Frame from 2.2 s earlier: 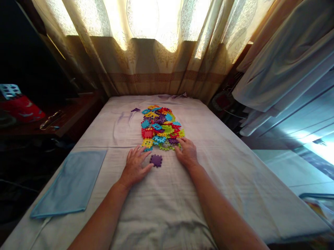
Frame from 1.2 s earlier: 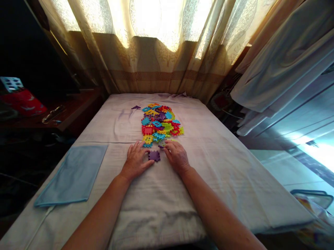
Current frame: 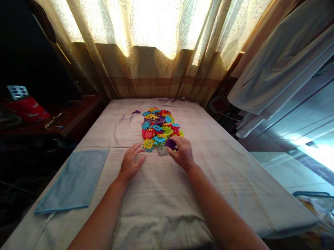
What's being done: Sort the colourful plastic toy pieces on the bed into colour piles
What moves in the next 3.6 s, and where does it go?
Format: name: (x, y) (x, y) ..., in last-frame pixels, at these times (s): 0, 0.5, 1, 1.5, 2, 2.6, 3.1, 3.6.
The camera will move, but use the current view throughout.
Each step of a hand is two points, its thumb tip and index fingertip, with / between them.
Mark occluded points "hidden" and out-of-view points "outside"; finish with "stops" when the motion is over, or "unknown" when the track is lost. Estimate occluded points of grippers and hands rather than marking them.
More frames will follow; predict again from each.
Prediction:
solid purple square piece: (171, 145) (194, 139) stops
purple square piece: (171, 143) (193, 139) (193, 139) (193, 139) hidden hidden hidden hidden
purple window square piece: hidden hidden (159, 132) (159, 131) (180, 125) (193, 133) (190, 132) (190, 132)
left hand: (145, 156)/(145, 151) (136, 147)/(136, 143) (131, 135)/(130, 133) stops
right hand: (169, 147)/(169, 141) (200, 130)/(199, 128) (164, 131)/(163, 131) (160, 133)/(160, 134) (185, 123)/(183, 126) (199, 132)/(197, 135) (192, 128)/(191, 129) (163, 124)/(162, 122)

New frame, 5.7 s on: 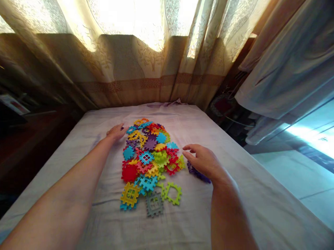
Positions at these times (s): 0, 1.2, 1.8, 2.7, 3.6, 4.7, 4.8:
solid purple square piece: hidden (163, 132) (163, 132) (158, 132) (192, 141) (201, 164) (201, 165)
solid purple square piece: hidden (140, 127) (138, 132) (136, 137) (136, 157) (136, 154) (136, 154)
right hand: (184, 151)/(182, 150) (175, 152)/(174, 151) (176, 152)/(173, 151) (158, 135)/(157, 130) (196, 142)/(193, 135) (197, 165)/(197, 157) (198, 165)/(198, 157)

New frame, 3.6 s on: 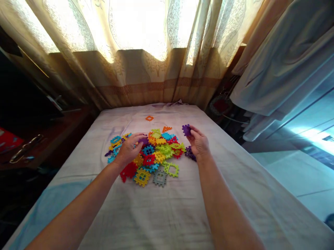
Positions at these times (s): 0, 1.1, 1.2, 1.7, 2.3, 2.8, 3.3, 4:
solid purple square piece: (187, 130) (196, 150) (195, 150) (196, 153) (196, 153) hidden hidden hidden
solid purple square piece: (144, 141) (144, 140) (144, 140) (144, 140) (141, 142) (193, 147) (196, 152) (197, 155)
left hand: (142, 142)/(147, 138) (114, 167)/(116, 161) stops
right hand: (190, 131)/(189, 126) (193, 151)/(193, 146) (193, 151)/(194, 145) (151, 149)/(151, 142) (143, 143)/(143, 143) (198, 142)/(197, 143) (200, 146)/(199, 147) (159, 152)/(155, 144)

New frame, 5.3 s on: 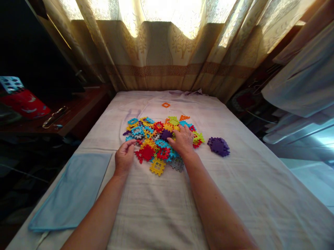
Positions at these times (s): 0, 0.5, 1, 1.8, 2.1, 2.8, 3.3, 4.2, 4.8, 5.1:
solid purple square piece: (166, 135) (165, 135) (209, 133) (211, 138) (212, 140) (212, 140) (212, 140) (212, 140) hidden hidden
dark purple square piece: hidden hidden (166, 137) (166, 137) (166, 137) (165, 138) (166, 137) (217, 134) (220, 137) (220, 137)
solid red square piece: (147, 153) (147, 153) (147, 153) (147, 153) (147, 153) (147, 153) (147, 153) (147, 153) (141, 155) (138, 156)
left hand: (132, 144)/(135, 141) (133, 144)/(135, 141) (133, 144)/(134, 141) (133, 144)/(135, 141) (133, 145)/(135, 141) (133, 145)/(135, 141) (133, 145)/(135, 141) (133, 145)/(135, 141) (155, 159)/(156, 148) (143, 151)/(144, 150)
right hand: (169, 138)/(171, 133) (171, 135)/(170, 135) (215, 131)/(213, 131) (199, 128)/(197, 128) (172, 137)/(169, 131) (170, 139)/(166, 135) (171, 139)/(169, 136) (222, 136)/(219, 132) (198, 130)/(192, 128) (191, 131)/(185, 129)

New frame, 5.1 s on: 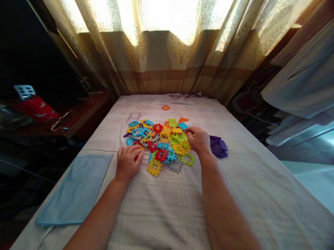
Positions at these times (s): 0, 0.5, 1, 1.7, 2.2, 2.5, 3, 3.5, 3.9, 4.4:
purple window square piece: hidden hidden (145, 123) (158, 136) (166, 143) (166, 143) (166, 143) (181, 128) (224, 133) (217, 141)
purple open-frame piece: hidden hidden (131, 131) (131, 131) (132, 132) (131, 133) (146, 152) stops
left hand: (143, 152)/(143, 152) (152, 132)/(148, 127) (159, 132)/(156, 127) (155, 139)/(160, 135) (135, 134)/(136, 132) (133, 133)/(135, 132) (131, 149)/(133, 144) (128, 148)/(129, 143) stops
right hand: (189, 133)/(184, 131) (191, 133)/(185, 132) (190, 133)/(185, 132) (192, 133)/(186, 131) (189, 133)/(184, 132) (183, 134)/(178, 133) (174, 143)/(169, 140) (189, 133)/(185, 131) (228, 138)/(227, 135) (229, 139)/(226, 135)

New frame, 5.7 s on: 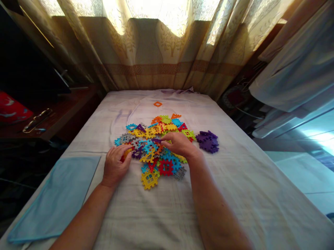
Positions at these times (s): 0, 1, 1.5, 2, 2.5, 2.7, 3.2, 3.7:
purple window square piece: (157, 141) (208, 139) (208, 139) (208, 139) (208, 139) (208, 139) hidden hidden
purple open-frame piece: (137, 153) (137, 153) (137, 153) (137, 152) (212, 128) (215, 133) (212, 138) (212, 138)
left hand: (131, 153)/(132, 147) (137, 157)/(134, 150) (132, 154)/(132, 153) (133, 154)/(133, 153) (128, 152)/(130, 148) (125, 152)/(127, 148) (122, 151)/(126, 148) unknown
right hand: (162, 143)/(160, 145) (226, 139)/(222, 137) (201, 131)/(197, 129) (138, 153)/(136, 151) (220, 130)/(217, 130) (224, 136)/(221, 136) (221, 137)/(219, 137) (152, 134)/(151, 134)

